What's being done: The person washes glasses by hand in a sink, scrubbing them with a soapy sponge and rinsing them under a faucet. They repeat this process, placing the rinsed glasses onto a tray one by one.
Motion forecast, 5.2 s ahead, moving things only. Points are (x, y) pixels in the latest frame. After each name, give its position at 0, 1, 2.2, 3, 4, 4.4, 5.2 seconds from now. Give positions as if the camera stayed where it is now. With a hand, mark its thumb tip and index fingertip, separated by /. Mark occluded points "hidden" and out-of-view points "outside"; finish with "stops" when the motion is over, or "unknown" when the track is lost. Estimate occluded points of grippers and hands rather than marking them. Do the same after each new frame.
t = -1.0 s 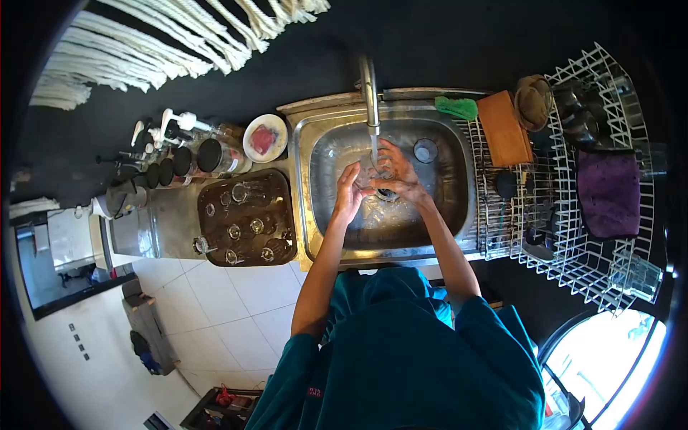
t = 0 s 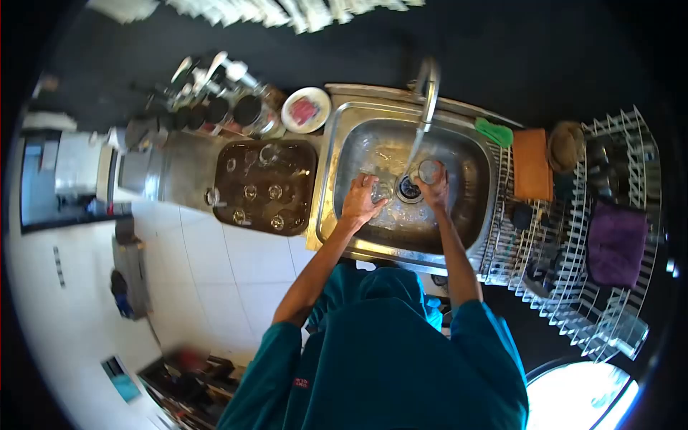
clear drinking glass: (380, 191) (206, 174) (217, 156) stops
clear drinking glass: (430, 172) (394, 168) (386, 167) (395, 176) (413, 158) (417, 155) (401, 170)
left hand: (387, 200)/(376, 180) (212, 181)/(199, 165) (223, 160)/(218, 146) (392, 159)/(395, 160) (400, 147)/(408, 157) (394, 140)/(418, 154) (403, 146)/(403, 173)
right hand: (417, 180)/(437, 161) (391, 173)/(419, 157) (381, 171)/(414, 162) (407, 181)/(419, 162) (398, 172)/(417, 138) (400, 166)/(423, 138) (429, 97)/(431, 96)

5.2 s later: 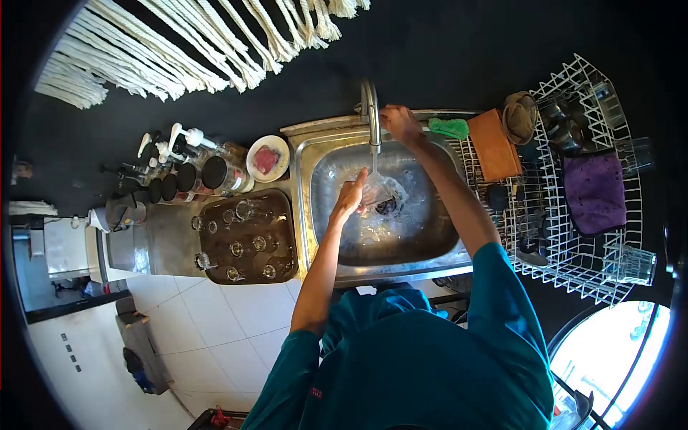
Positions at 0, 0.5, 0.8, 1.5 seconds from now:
clear drinking glass: (368, 193) (373, 198) (375, 223) (356, 225)
left hand: (365, 169)/(372, 194) (372, 179)/(365, 185) (374, 205)/(363, 205) (368, 234)/(351, 209)
right hand: (376, 116)/(378, 114) (382, 160)/(387, 148) (383, 208)/(377, 205) (434, 217)/(461, 194)

